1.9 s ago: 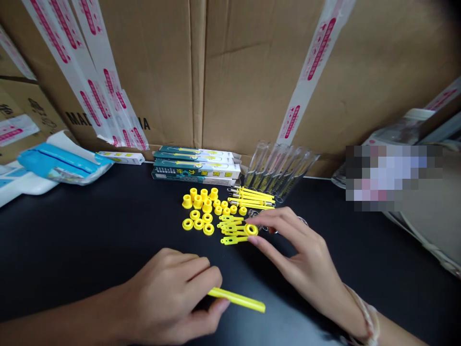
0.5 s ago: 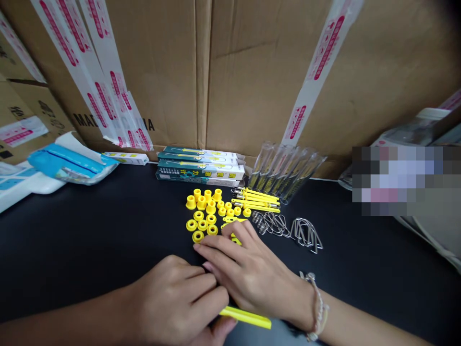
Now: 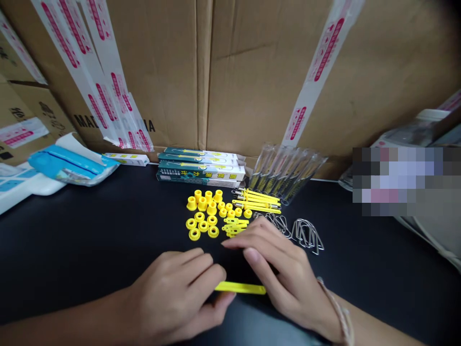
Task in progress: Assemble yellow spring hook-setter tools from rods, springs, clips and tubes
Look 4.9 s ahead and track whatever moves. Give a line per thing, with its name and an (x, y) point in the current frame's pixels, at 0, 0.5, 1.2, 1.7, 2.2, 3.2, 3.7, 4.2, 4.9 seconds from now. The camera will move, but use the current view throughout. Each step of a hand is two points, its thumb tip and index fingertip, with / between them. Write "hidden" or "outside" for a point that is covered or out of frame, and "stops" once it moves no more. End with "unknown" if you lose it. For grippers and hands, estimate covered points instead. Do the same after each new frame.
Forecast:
yellow rod with metal spring: (229, 286) (234, 270) (204, 216) (189, 252) (193, 248) (211, 249) (211, 250) (219, 267) (226, 275)
flat yellow clip: hidden hidden (211, 257) (248, 231) (237, 253) (249, 239) (241, 255) (239, 268) (240, 267)
left hand: (226, 283)/(218, 290) (228, 269)/(226, 264) (211, 226)/(217, 240) (224, 242)/(221, 245) (228, 247)/(227, 239) (225, 245)/(227, 220) (216, 254)/(230, 245) (230, 268)/(226, 272) (230, 273)/(223, 287)
right hand: (244, 260)/(224, 250) (257, 272)/(246, 280) (210, 278)/(218, 279) (260, 237)/(251, 236) (237, 263)/(230, 253) (250, 247)/(239, 249) (242, 260)/(233, 259) (233, 271)/(234, 270) (240, 261)/(240, 270)

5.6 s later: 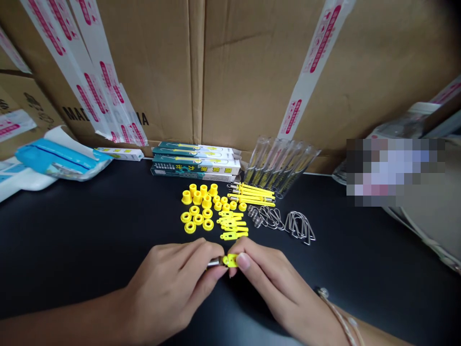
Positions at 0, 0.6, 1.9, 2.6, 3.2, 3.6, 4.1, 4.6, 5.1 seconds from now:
yellow rod with metal spring: (213, 262) (216, 260) (210, 257) (212, 288) (254, 197) (249, 197) (249, 197) hidden hidden
flat yellow clip: (231, 260) (233, 260) (235, 218) hidden hidden hidden hidden hidden hidden
left hand: (220, 264)/(223, 270) (212, 262)/(211, 282) (218, 259)/(222, 258) (215, 291)/(216, 329) (195, 210)/(195, 209) (194, 200)/(196, 194) (190, 193)/(189, 181) (192, 199)/(190, 185) (197, 197)/(192, 186)
right hand: (235, 259)/(231, 280) (236, 255)/(229, 269) (248, 218)/(241, 217) (231, 261)/(209, 244) (263, 201)/(261, 200) (262, 188)/(259, 187) (253, 195)/(250, 187) (203, 203)/(205, 181) (204, 197)/(204, 181)

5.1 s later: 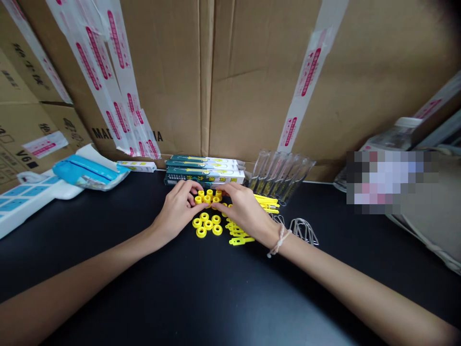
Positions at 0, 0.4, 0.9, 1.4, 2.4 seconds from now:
yellow plastic ring: (201, 232) (201, 232) (198, 226) (198, 218) (200, 221)
yellow plastic ring: (217, 230) (217, 230) (216, 224) (216, 219) (217, 219)
yellow plastic ring: (197, 223) (197, 223) (195, 219) (194, 215) (195, 212)
left hand: (207, 204)/(203, 194) (205, 206)/(198, 198) (208, 229)/(208, 220) (207, 223)/(202, 215) (236, 247)/(221, 273)
right hand: (213, 204)/(213, 190) (216, 206)/(216, 193) (217, 226)/(218, 226) (220, 223)/(218, 218) (257, 253)/(272, 282)

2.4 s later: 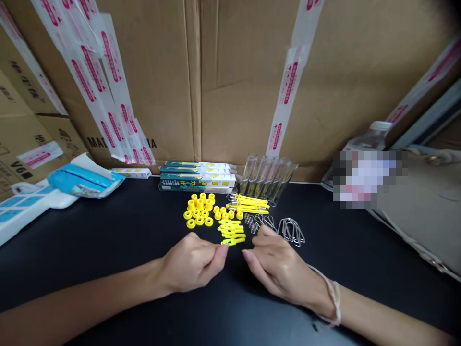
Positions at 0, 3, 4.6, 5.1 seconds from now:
left hand: (224, 247)/(212, 272) (244, 291)/(219, 316) unknown
right hand: (244, 251)/(259, 278) (240, 232)/(242, 228) unknown

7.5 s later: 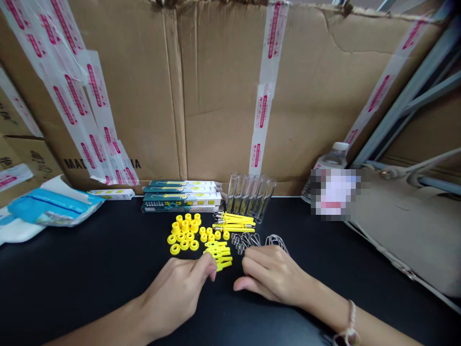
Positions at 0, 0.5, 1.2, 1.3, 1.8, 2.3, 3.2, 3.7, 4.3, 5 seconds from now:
yellow rod with metal spring: hidden hidden (230, 221) (230, 221) (215, 256) (201, 252) (170, 240) (162, 230) (169, 232) (190, 248)
yellow plastic ring: (194, 245) (194, 245) (194, 245) (194, 245) (194, 245) (194, 245) (194, 245) (194, 245) (203, 250) (217, 257)
left hand: (206, 266)/(214, 280) (190, 268)/(215, 266) (207, 265)/(226, 258) (206, 266)/(225, 265) (211, 259)/(211, 250) (191, 234)/(194, 242) (197, 239)/(188, 249) (185, 225)/(182, 237) (190, 228)/(187, 241) (215, 253)/(209, 259)
right hand: (236, 285)/(250, 283) (254, 256)/(231, 257) (234, 221)/(229, 223) (234, 220)/(230, 223) (221, 263)/(219, 260) (218, 278)/(226, 291) (210, 300)/(226, 302) (203, 254)/(204, 244) (197, 250)/(199, 246) (222, 266)/(215, 251)

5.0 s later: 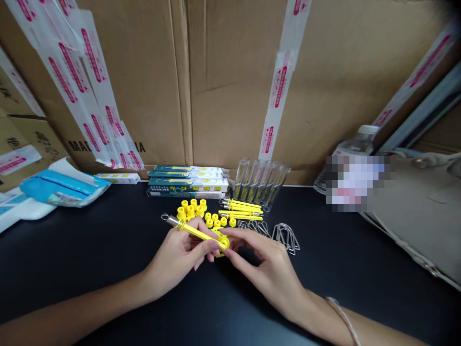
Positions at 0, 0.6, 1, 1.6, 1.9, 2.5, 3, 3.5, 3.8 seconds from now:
yellow rod with metal spring: (194, 232) (196, 239) (197, 242) (195, 248) (195, 254) (195, 251) (200, 238) (195, 226) (190, 217)
yellow plastic ring: (223, 242) (226, 250) (225, 256) (227, 250) (225, 254) (225, 258) (223, 253) (217, 240) (207, 232)
left hand: (221, 238)/(214, 244) (224, 251)/(220, 251) (223, 257)/(222, 254) (227, 259)/(224, 252) (226, 263)/(217, 261) (228, 259)/(218, 264) (222, 251)/(215, 249) (219, 236)/(212, 237) (211, 221)/(206, 229)
right hand: (228, 251)/(220, 236) (221, 261)/(226, 249) (222, 261)/(236, 251) (222, 259)/(230, 248) (221, 264)/(225, 256) (225, 250)/(222, 265) (214, 266)/(210, 265) (248, 222)/(251, 226) (265, 230)/(261, 236)

